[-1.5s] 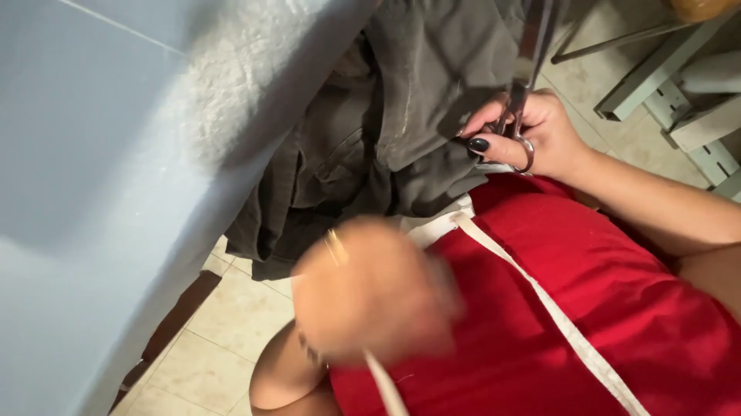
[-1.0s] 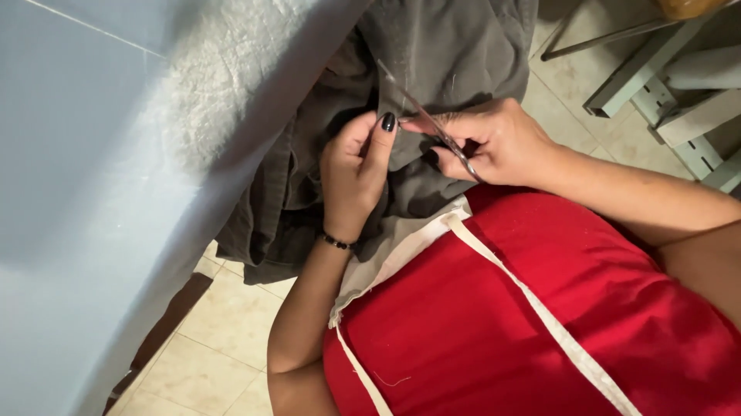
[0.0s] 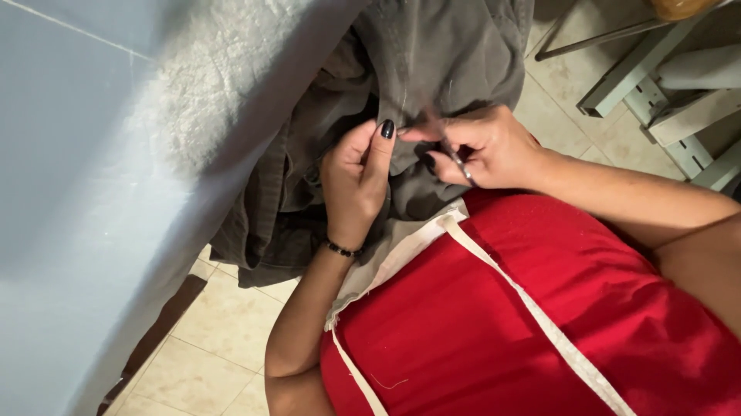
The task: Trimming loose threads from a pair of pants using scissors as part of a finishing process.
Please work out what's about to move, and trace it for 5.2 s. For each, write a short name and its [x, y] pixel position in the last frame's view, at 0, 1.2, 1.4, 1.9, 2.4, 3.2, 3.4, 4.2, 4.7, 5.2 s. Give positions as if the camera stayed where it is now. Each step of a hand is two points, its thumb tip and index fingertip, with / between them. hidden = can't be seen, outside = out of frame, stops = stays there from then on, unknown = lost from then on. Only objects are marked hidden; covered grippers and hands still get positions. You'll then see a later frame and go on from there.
gray pants: [388, 92] [381, 103] [381, 102] [383, 103] [385, 111] [392, 105] [395, 96] [394, 93] [376, 121] [427, 51]
metal scissors: [440, 133] [455, 86] [455, 85] [455, 85] [457, 81] [450, 106] [475, 120] [451, 109] [547, 30] [542, 42]
left hand: [387, 127]/[400, 137] [399, 148]/[402, 112] [407, 141]/[403, 114] [394, 151]/[400, 117] [392, 156]/[375, 144] [368, 153]/[375, 137] [359, 153]/[364, 145] [374, 155]/[357, 164] [221, 327]/[214, 314] [442, 74]/[401, 59]
right hand: [429, 155]/[417, 138] [433, 143]/[426, 124] [433, 145]/[426, 125] [433, 144]/[425, 125] [430, 145]/[424, 128] [442, 146]/[456, 137] [490, 149]/[512, 96] [472, 111]/[510, 76] [496, 88]/[497, 68] [460, 87]/[489, 53]

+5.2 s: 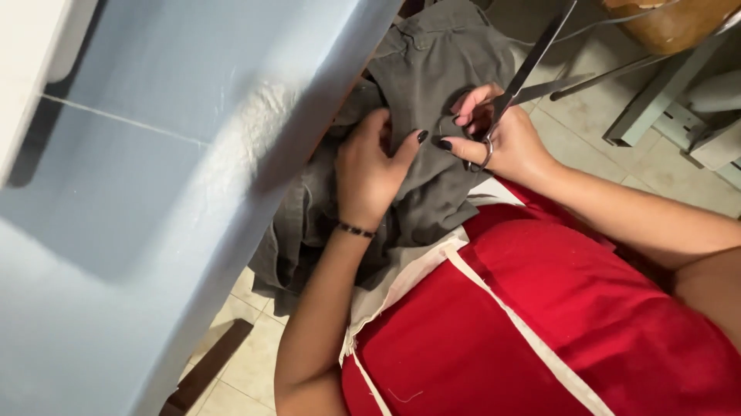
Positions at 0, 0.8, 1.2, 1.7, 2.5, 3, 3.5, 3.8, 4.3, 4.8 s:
gray pants: [417, 116] [445, 127] [480, 135] [419, 132] [413, 122] [440, 127] [423, 161] [432, 154] [413, 177] [399, 177]
metal scissors: [506, 102] [628, 84] [716, 106] [562, 86] [589, 53] [641, 82] [568, 149] [599, 142] [582, 178] [481, 194]
left hand: [423, 134]/[392, 124] [415, 143]/[400, 108] [467, 109]/[439, 120] [419, 166]/[407, 125] [474, 186]/[470, 122] [460, 149]/[458, 151] [386, 153]/[421, 110] [401, 167]/[400, 153] [439, 293]/[451, 290] [455, 277]/[423, 248]
right hand: [443, 142]/[464, 113] [542, 114]/[573, 89] [595, 158]/[636, 124] [497, 117]/[518, 104] [506, 68]/[546, 40] [594, 146]/[602, 115] [547, 182]/[538, 174] [557, 192]/[560, 176] [549, 215]/[548, 207] [462, 247]/[473, 234]

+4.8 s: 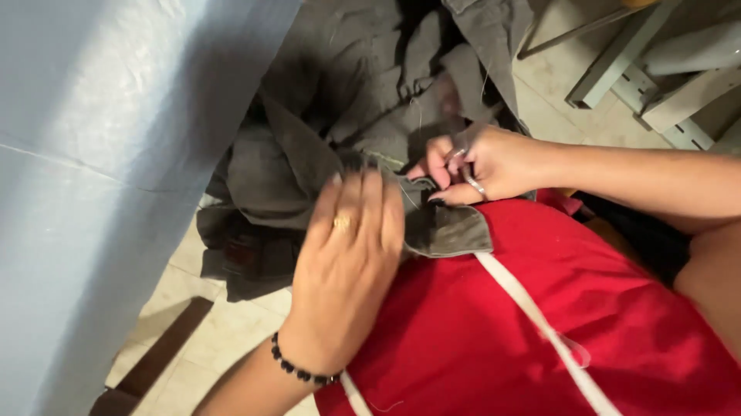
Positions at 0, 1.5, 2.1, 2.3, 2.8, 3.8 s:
gray pants: [365, 127] [354, 143] [384, 125] [389, 127] [387, 115] [351, 139]
metal scissors: [457, 144] [477, 82] [532, 67] [504, 132] [487, 127] [450, 149]
left hand: [432, 238]/[395, 207] [412, 240]/[428, 199] [379, 134]/[378, 136] [375, 132]/[378, 132] [380, 129]/[383, 124] [381, 222]/[403, 221]
right hand: [437, 205]/[449, 190] [439, 155]/[466, 129] [523, 115]/[535, 58] [529, 163]/[554, 113] [518, 148]/[546, 97] [430, 168]/[470, 172]

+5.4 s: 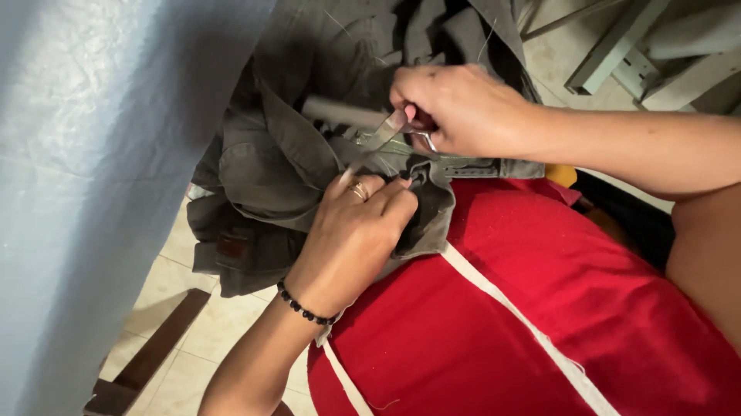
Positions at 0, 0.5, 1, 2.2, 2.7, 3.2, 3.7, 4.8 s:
gray pants: [342, 133] [342, 139] [353, 110] [368, 80] [374, 90] [373, 91] [372, 90] [382, 104]
metal scissors: [388, 124] [388, 121] [447, 60] [513, 114] [493, 157] [495, 153] [473, 162] [526, 124]
left hand: [382, 206]/[396, 217] [380, 204]/[395, 217] [365, 149]/[379, 157] [398, 127]/[406, 120] [386, 141]/[393, 162] [388, 141]/[384, 154] [388, 149]/[395, 152] [338, 157]/[359, 176]
right hand: [423, 131]/[407, 111] [414, 146]/[401, 129] [435, 131]/[439, 101] [469, 195]/[483, 173] [467, 204]/[486, 190] [468, 203]/[485, 191] [463, 209]/[473, 192] [492, 196]/[495, 178]

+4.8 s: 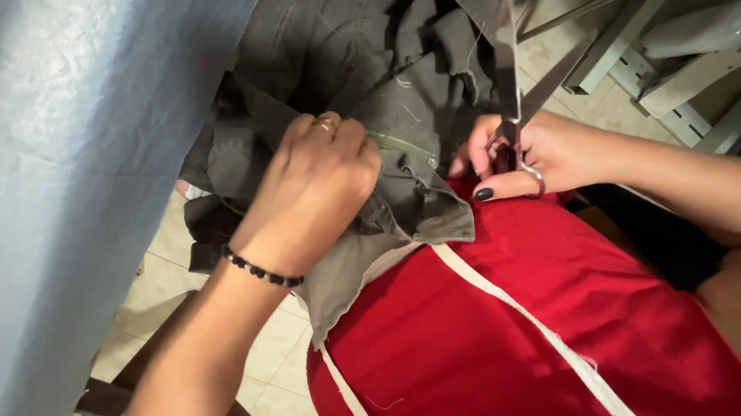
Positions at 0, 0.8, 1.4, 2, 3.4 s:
gray pants: [370, 104] [364, 141] [341, 140] [339, 192] [306, 142]
metal scissors: [513, 121] [465, 115] [475, 66] [437, 100] [445, 93]
left hand: [328, 156]/[349, 174] [324, 101]/[354, 99] [277, 229]/[316, 278] outside/[258, 381] [205, 295]/[238, 290]
right hand: [482, 193]/[484, 175] [497, 143]/[529, 90] [494, 134]/[514, 64] [414, 203]/[401, 162] [474, 116]/[502, 59]

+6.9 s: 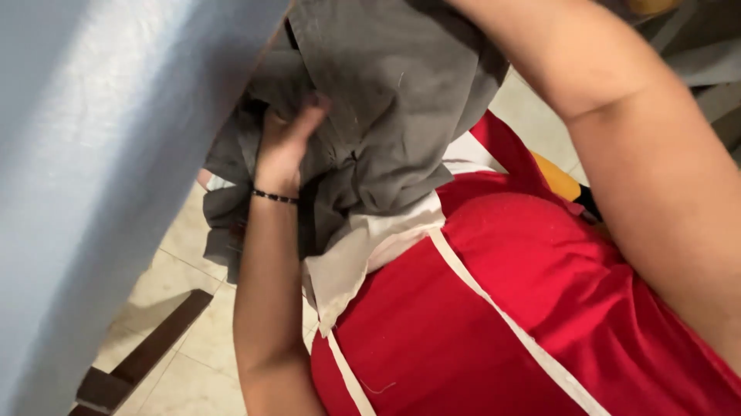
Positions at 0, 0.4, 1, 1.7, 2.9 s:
gray pants: [370, 116] [352, 101] [341, 82] [330, 77] [326, 86]
left hand: [314, 90]/[308, 83] [349, 116]/[327, 74] [349, 120]/[340, 90] [343, 124]/[330, 93] [362, 130]/[347, 105]

